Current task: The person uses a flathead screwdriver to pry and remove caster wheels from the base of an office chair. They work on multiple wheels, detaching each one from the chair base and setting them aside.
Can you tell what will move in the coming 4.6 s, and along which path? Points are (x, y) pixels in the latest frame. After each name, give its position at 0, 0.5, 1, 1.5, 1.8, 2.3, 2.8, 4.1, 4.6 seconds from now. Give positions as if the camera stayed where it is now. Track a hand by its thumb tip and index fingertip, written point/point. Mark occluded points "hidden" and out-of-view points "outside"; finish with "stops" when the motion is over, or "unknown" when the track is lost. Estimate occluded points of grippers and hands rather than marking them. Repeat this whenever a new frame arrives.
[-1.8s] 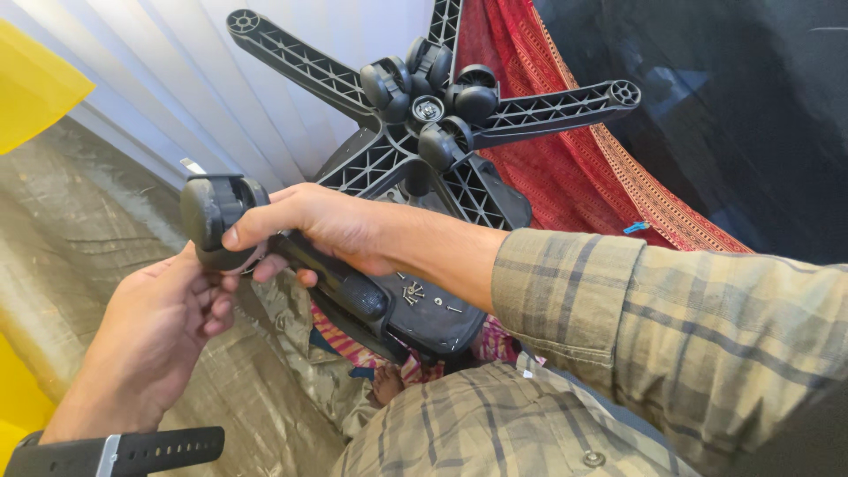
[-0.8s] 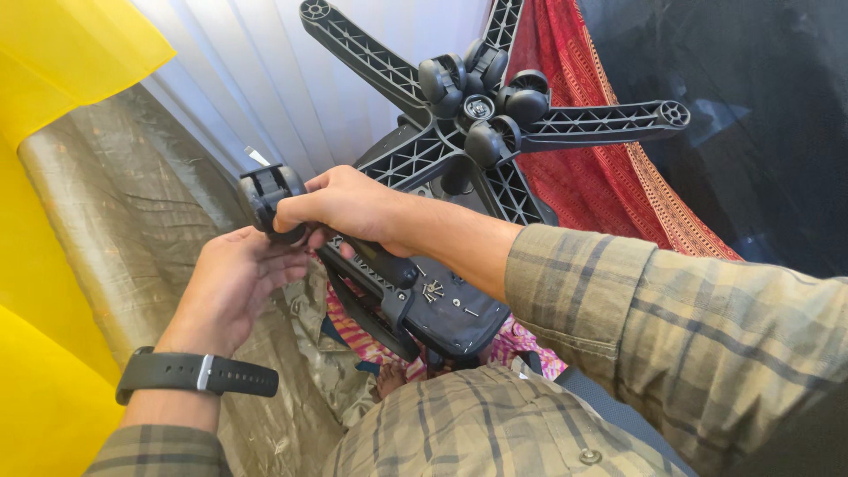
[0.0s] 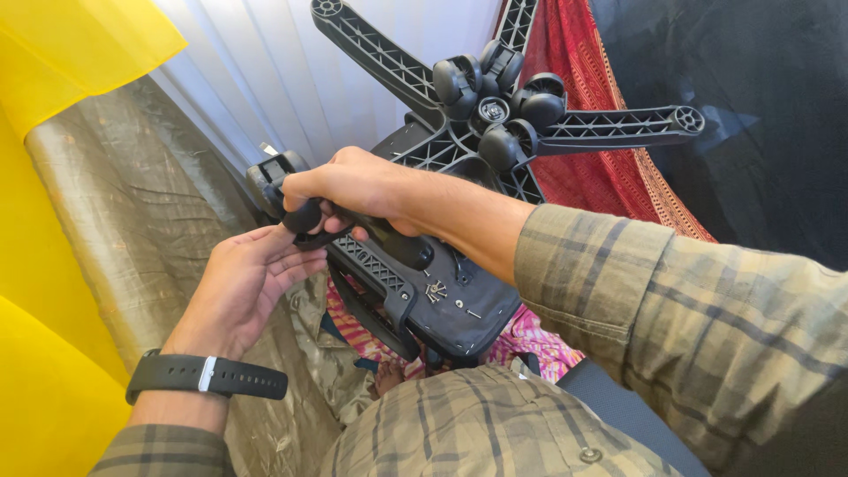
flathead screwdriver with black handle: (378, 231) (378, 227) (369, 232) (382, 223) (388, 227) (393, 239) (390, 237) (505, 80) (500, 99)
black five-legged chair base: (486, 125) (491, 126) (496, 126) (492, 128) (494, 132) (501, 140) (506, 143) (471, 121) (477, 116)
black caster wheel: (284, 188) (282, 188) (283, 187) (277, 195) (278, 204) (284, 217) (278, 216) (348, 250) (320, 224)
black caster wheel: (507, 144) (507, 144) (507, 144) (507, 144) (507, 144) (507, 144) (507, 144) (493, 134) (488, 130)
left hand: (288, 223)/(312, 225) (259, 204)/(320, 221) (273, 188)/(318, 220) (271, 189)/(304, 211) (275, 199)/(315, 208) (288, 213)/(317, 223) (283, 216)/(313, 220) (340, 230)/(349, 235) (328, 200)/(343, 202)
right hand: (286, 199)/(304, 222) (288, 199)/(303, 218) (285, 204)/(294, 205) (285, 203)/(300, 231) (287, 218)/(310, 241) (301, 228)/(315, 241) (297, 230)/(307, 236) (489, 149)/(522, 95) (488, 151)/(527, 107)

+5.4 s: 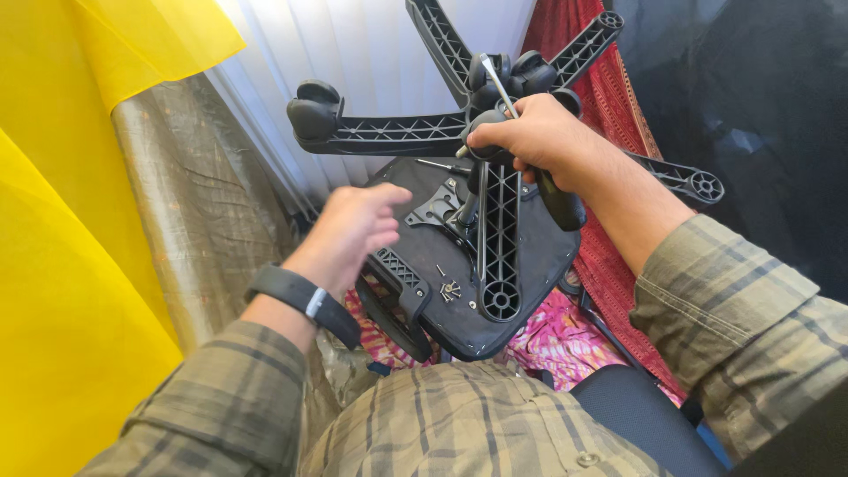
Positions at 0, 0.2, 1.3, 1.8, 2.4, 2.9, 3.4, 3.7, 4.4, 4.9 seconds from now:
flathead screwdriver with black handle: (533, 156) (532, 158) (447, 169) (353, 134) (422, 190) (415, 185) (414, 189) (409, 188) (359, 158) (406, 166)
black caster wheel: (488, 135) (486, 134) (378, 169) (357, 172) (354, 184) (347, 188) (348, 192) (348, 192) (334, 184) outside
left hand: (404, 192)/(402, 199) (509, 268)/(495, 261) (336, 204)/(360, 211) (325, 156)/(345, 194) (319, 168)/(337, 206) (312, 163)/(347, 188) (309, 170)/(342, 193) (309, 174)/(340, 188) (271, 132)/(330, 177) (227, 62)/(245, 88)
right hand: (472, 139)/(492, 145) (469, 139)/(486, 142) (384, 191)/(369, 158) (376, 201)/(346, 148) (348, 165)/(366, 183) (353, 174)/(351, 188) (354, 180)/(335, 199) (343, 180)/(347, 197) (311, 177)/(366, 190) (343, 173)/(352, 175)

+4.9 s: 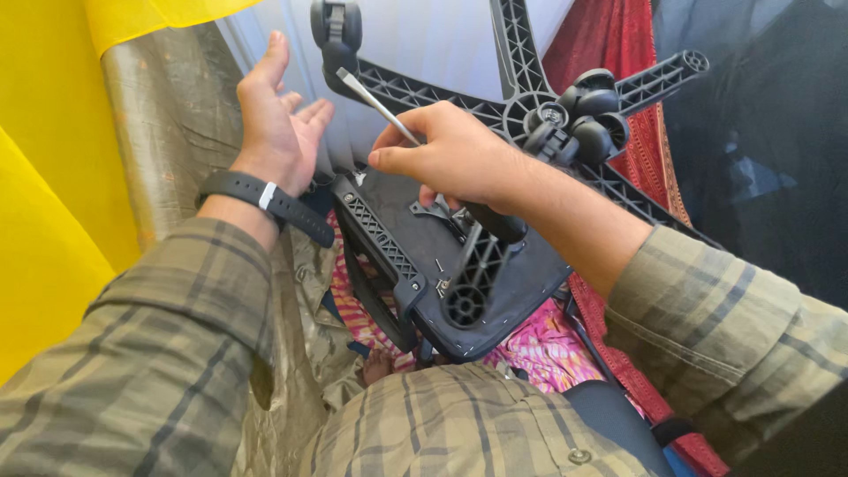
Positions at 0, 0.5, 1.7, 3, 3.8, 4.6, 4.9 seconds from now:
flathead screwdriver with black handle: (437, 162) (503, 92) (417, 145) (373, 168) (319, 186) (461, 220) (455, 220)
black five-legged chair base: (543, 122) (524, 120) (557, 139) (571, 153) (562, 168) (574, 177) (574, 182)
black caster wheel: (551, 144) (520, 129) (453, 164) (409, 179) (337, 201) (355, 223) (351, 232)
left hand: (267, 34)/(278, 62) (437, 221)/(421, 236) (366, 184)/(372, 202) (364, 191)/(376, 202) (304, 172)/(336, 184) (341, 191)/(358, 199) (348, 201)/(367, 206)
right hand: (374, 162)/(381, 165) (513, 165)/(505, 102) (415, 202)/(415, 136) (377, 234)/(364, 159) (328, 228)/(312, 153) (362, 204)/(389, 236) (364, 211)/(387, 238)

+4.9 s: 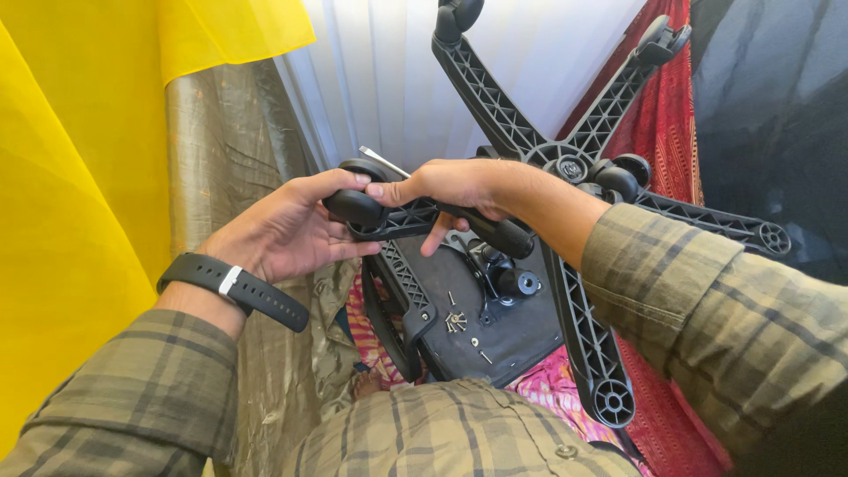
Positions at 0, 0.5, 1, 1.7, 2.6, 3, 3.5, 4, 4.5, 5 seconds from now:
flathead screwdriver with black handle: (457, 209) (456, 209) (454, 217) (453, 218) (427, 186) (373, 158) (440, 156) (383, 148) (372, 151) (452, 167)
black caster wheel: (358, 196) (358, 195) (357, 208) (361, 212) (355, 191) (352, 184) (379, 150) (364, 172) (366, 186) (376, 188)
left hand: (360, 179)/(378, 190) (357, 177)/(373, 190) (354, 190)/(369, 202) (358, 199)/(375, 208) (347, 175)/(369, 189) (342, 171)/(375, 191) (310, 173)/(367, 197) (351, 220)/(360, 206) (363, 198)/(376, 201) (350, 184)/(373, 204)
right hand: (375, 192)/(396, 226) (373, 192)/(395, 224) (373, 203)/(398, 232) (373, 205)/(401, 234) (369, 181)/(366, 165) (354, 218)/(347, 161) (372, 166)/(392, 141) (352, 193)/(390, 151) (334, 162)/(387, 187) (377, 181)/(418, 196)

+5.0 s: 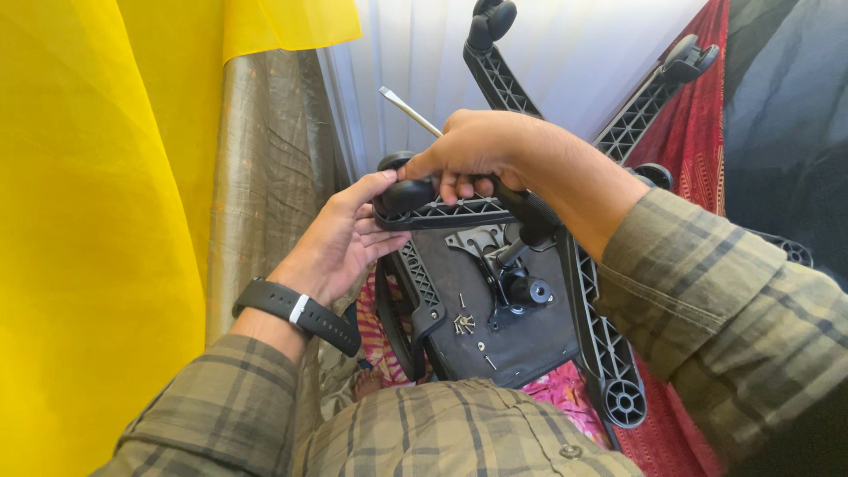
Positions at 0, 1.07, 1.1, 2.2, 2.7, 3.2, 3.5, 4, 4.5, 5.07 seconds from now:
flathead screwdriver with black handle: (484, 172) (470, 210) (473, 210) (456, 195) (408, 193) (517, 192) (523, 184) (556, 178) (572, 144) (550, 163)
black caster wheel: (404, 186) (401, 198) (401, 199) (398, 180) (498, 17) stops
black caster wheel: (609, 211) (609, 211) (609, 211) (609, 211) (609, 211) hidden hidden hidden (578, 171) (495, 160)
left hand: (384, 177)/(400, 200) (380, 180)/(401, 202) (380, 180)/(401, 202) (380, 165)/(392, 182) (339, 98)/(368, 148) (375, 149)/(388, 158) (396, 123)/(403, 113) (472, 250)/(467, 264) (476, 269)/(475, 276) (407, 186)/(408, 185)
right hand: (410, 177)/(447, 196) (404, 184)/(410, 215) (405, 184)/(410, 215) (399, 172)/(415, 176) (380, 218)/(382, 163) (463, 173)/(478, 182) (469, 176)/(489, 178) (576, 217)/(563, 187) (562, 191)/(584, 177) (480, 155)/(499, 163)

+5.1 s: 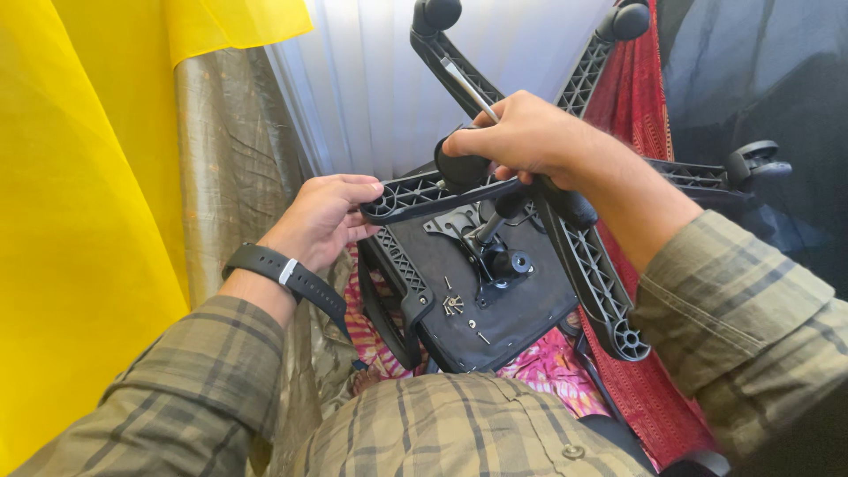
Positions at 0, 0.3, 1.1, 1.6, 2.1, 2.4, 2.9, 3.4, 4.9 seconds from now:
flathead screwdriver with black handle: (519, 148) (462, 157) (440, 152) (429, 175) (459, 193) (459, 199) (451, 205) (456, 207) (410, 174)
black caster wheel: (462, 160) (399, 167) (378, 168) (378, 190) (387, 194) (384, 198) (383, 199) (378, 204) (373, 185)
left hand: (374, 184)/(375, 183) (359, 183)/(372, 184) (349, 201)/(369, 206) (354, 172)/(389, 207) (361, 177)/(390, 209) (359, 179)/(385, 201) (357, 174)/(383, 197) (350, 178)/(378, 207) (344, 160)/(372, 193)
right hand: (447, 147)/(467, 151) (392, 151)/(416, 169) (365, 148)/(407, 174) (356, 150)/(395, 174) (382, 184)/(410, 220) (384, 184)/(407, 218) (381, 180)/(394, 212) (376, 185)/(387, 224) (367, 182)/(414, 190)

